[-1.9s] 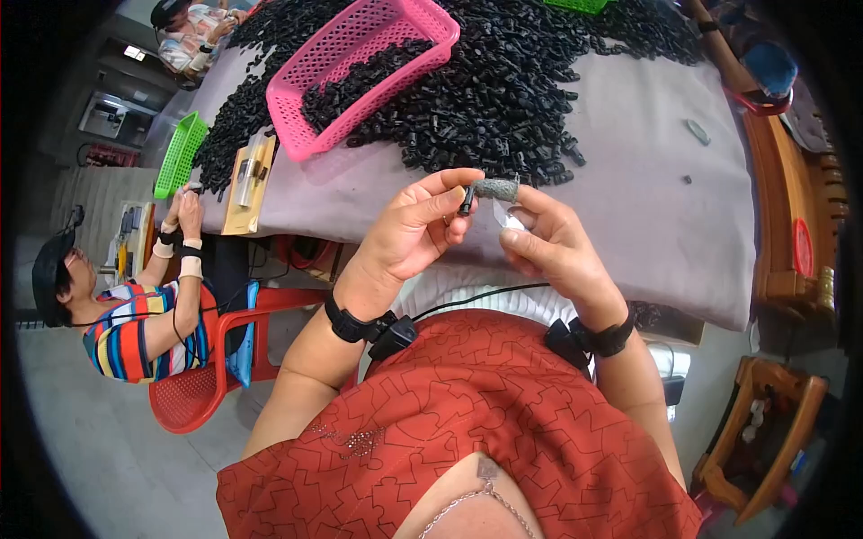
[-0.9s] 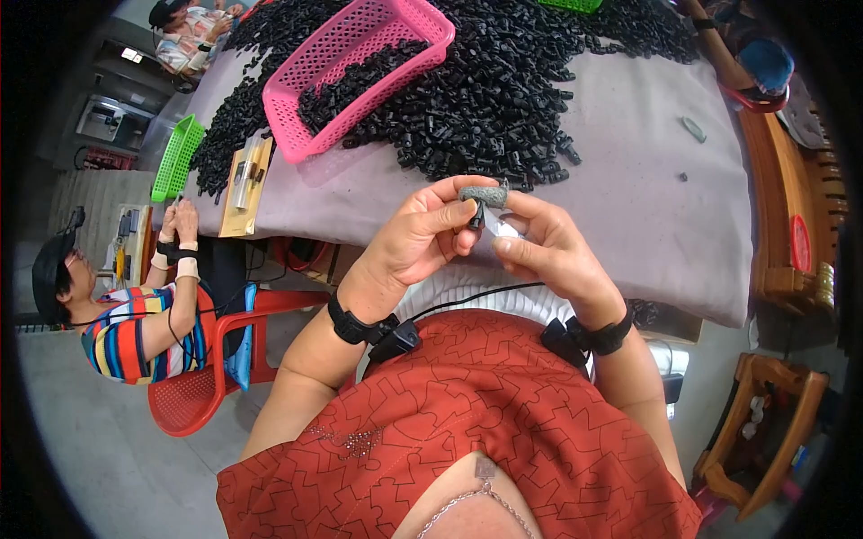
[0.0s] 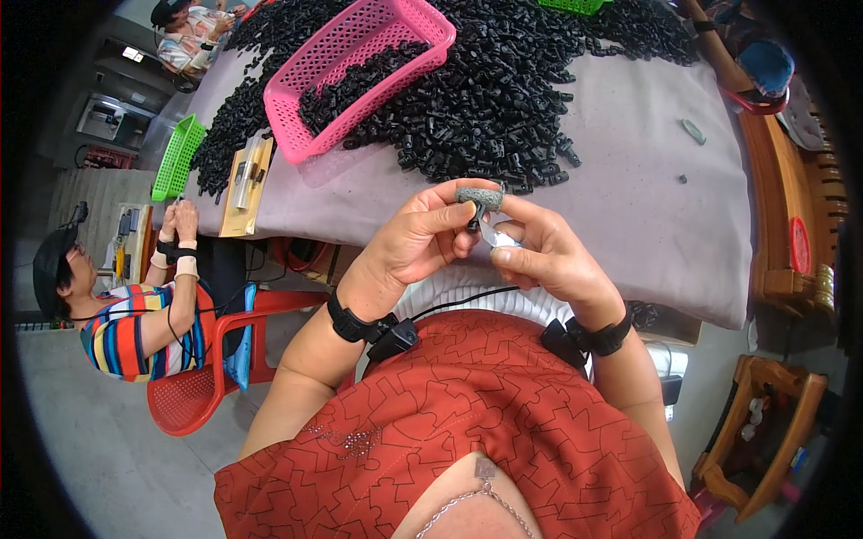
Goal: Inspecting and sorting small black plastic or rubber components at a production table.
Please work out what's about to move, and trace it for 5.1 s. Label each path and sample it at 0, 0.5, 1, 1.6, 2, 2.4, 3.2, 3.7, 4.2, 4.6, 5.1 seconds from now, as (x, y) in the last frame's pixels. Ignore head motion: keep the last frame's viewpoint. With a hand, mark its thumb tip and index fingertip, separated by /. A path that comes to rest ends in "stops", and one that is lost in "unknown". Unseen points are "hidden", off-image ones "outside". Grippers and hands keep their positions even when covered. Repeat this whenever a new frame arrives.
small trimming knife with white-wrapped handle: (496, 239) (496, 235) (495, 241) (496, 240) (500, 236) (506, 221) (519, 203) (517, 202) (512, 205) (513, 206) (499, 224)
small black plastic component: (475, 220) (476, 220) (474, 221) (475, 226) (478, 227) (486, 226) (344, 67) hidden hidden hidden hidden
small black plastic component: hidden hidden hidden hidden hidden hidden (442, 200) (442, 200) (452, 201) (470, 209) (479, 210)
left hand: (467, 204)/(491, 182) (468, 203)/(492, 181) (469, 203)/(491, 181) (468, 207)/(492, 184) (474, 211)/(495, 187) (481, 209)/(501, 186) (327, 73)/(336, 59) (445, 183)/(446, 176) (456, 208)/(453, 197) (470, 220)/(473, 206) (475, 199)/(488, 173)
right hand: (496, 251)/(472, 207) (490, 245)/(472, 203) (492, 256)/(471, 205) (492, 253)/(470, 205) (497, 241)/(472, 211) (497, 232)/(478, 211) (512, 208)/(499, 198) (511, 207)/(501, 202) (506, 209)/(504, 214) (506, 210)/(500, 211) (495, 232)/(481, 193)

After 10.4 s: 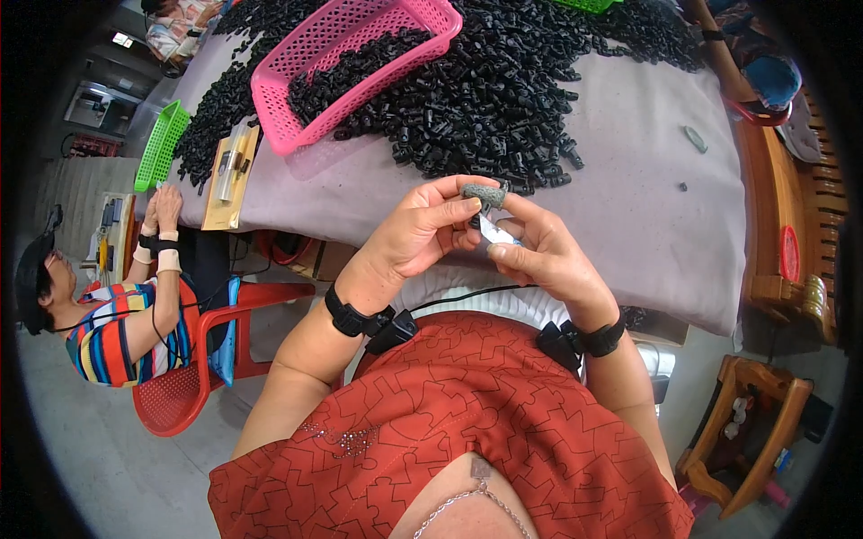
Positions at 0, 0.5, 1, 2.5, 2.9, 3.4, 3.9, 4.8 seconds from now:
small trimming knife with white-wrapped handle: (495, 233) (500, 223) (501, 224) (501, 218) (496, 229) (495, 229) (500, 219) (503, 213)
left hand: (471, 199)/(492, 183) (473, 199)/(495, 183) (473, 202)/(497, 184) (480, 216)/(497, 185) (480, 214)/(493, 182) (476, 217)/(493, 187) (479, 211)/(496, 186) (464, 191)/(483, 182)
right hand: (493, 244)/(476, 199) (494, 235)/(480, 201) (495, 238)/(480, 200) (496, 228)/(481, 203) (493, 238)/(477, 194) (493, 240)/(476, 198) (495, 228)/(480, 205) (497, 223)/(482, 201)

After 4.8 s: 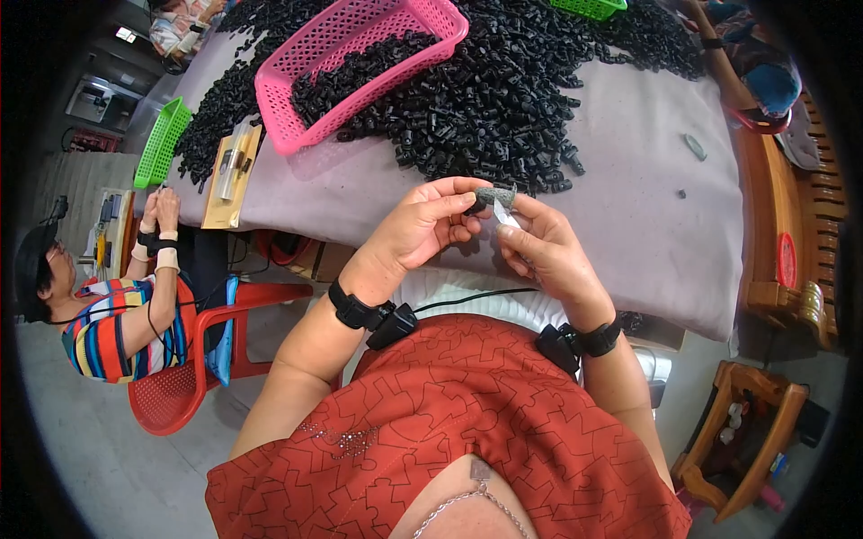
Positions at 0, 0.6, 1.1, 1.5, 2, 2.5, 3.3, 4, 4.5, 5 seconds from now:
small trimming knife with white-wrapped handle: (506, 217) (505, 216) (507, 215) (508, 215) (506, 216) (506, 217) (496, 231) stops

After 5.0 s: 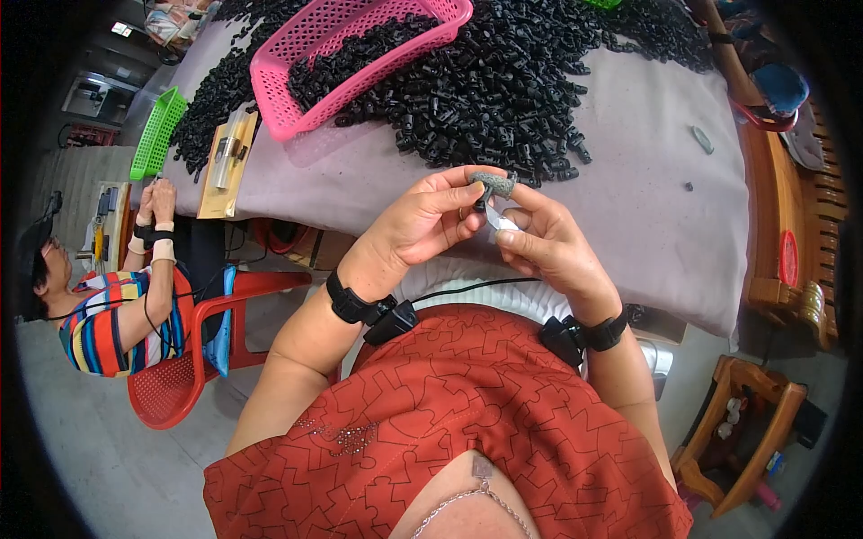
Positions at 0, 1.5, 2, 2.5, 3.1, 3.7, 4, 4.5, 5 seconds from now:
small trimming knife with white-wrapped handle: (500, 221) (517, 198) (516, 198) (515, 200) (516, 198) (517, 198) (512, 205) (499, 212) (492, 203)
small black plastic component: (481, 199) (470, 184) (471, 184) (474, 185) (475, 190) (467, 172) (474, 175) (478, 186) (470, 185)
left hand: (476, 185)/(501, 171) (462, 175)/(483, 168) (461, 173)/(482, 168) (460, 171)/(469, 170) (465, 176)/(473, 176) (456, 159)/(482, 158) (461, 164)/(479, 155) (468, 172)/(495, 157) (465, 168)/(489, 157)
right hand: (500, 229)/(484, 186) (511, 203)/(498, 189) (509, 203)/(499, 199) (509, 203)/(498, 198) (509, 203)/(502, 201) (510, 202)/(501, 195) (508, 209)/(497, 172) (496, 219)/(481, 176) (489, 206)/(473, 171)

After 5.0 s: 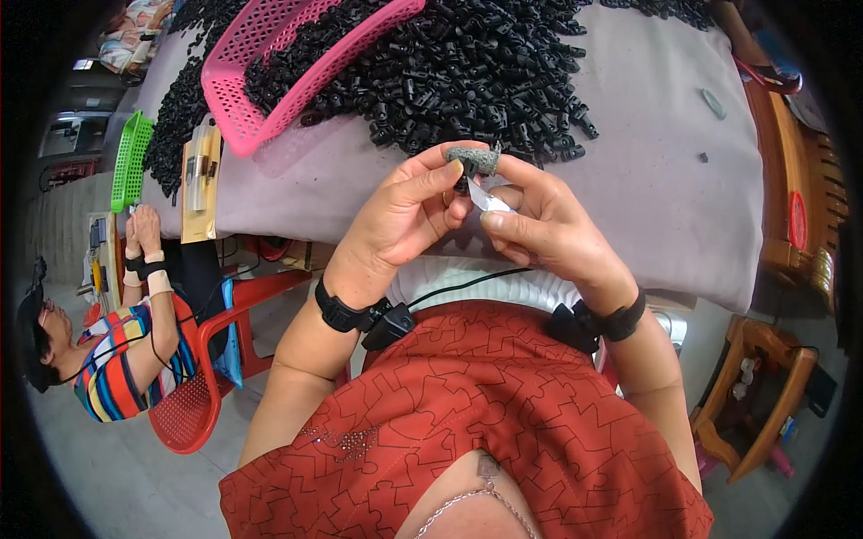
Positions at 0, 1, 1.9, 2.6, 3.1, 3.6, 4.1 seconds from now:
small trimming knife with white-wrapped handle: (489, 203) (481, 189) (492, 179) (524, 174) (522, 174) (523, 128) (502, 64)
small black plastic component: hidden hidden hidden hidden (395, 135) (432, 102) (469, 74)
left hand: (454, 162)/(481, 144) (444, 156)/(468, 140) (440, 160)/(466, 138) (343, 98)/(354, 74) (402, 138)/(397, 124) (487, 175)/(497, 173) (461, 77)/(467, 76)
right hand: (486, 212)/(463, 165) (477, 198)/(454, 158) (485, 188)/(467, 174) (518, 180)/(513, 181) (518, 182)/(510, 181) (516, 134)/(500, 130) (493, 64)/(481, 70)

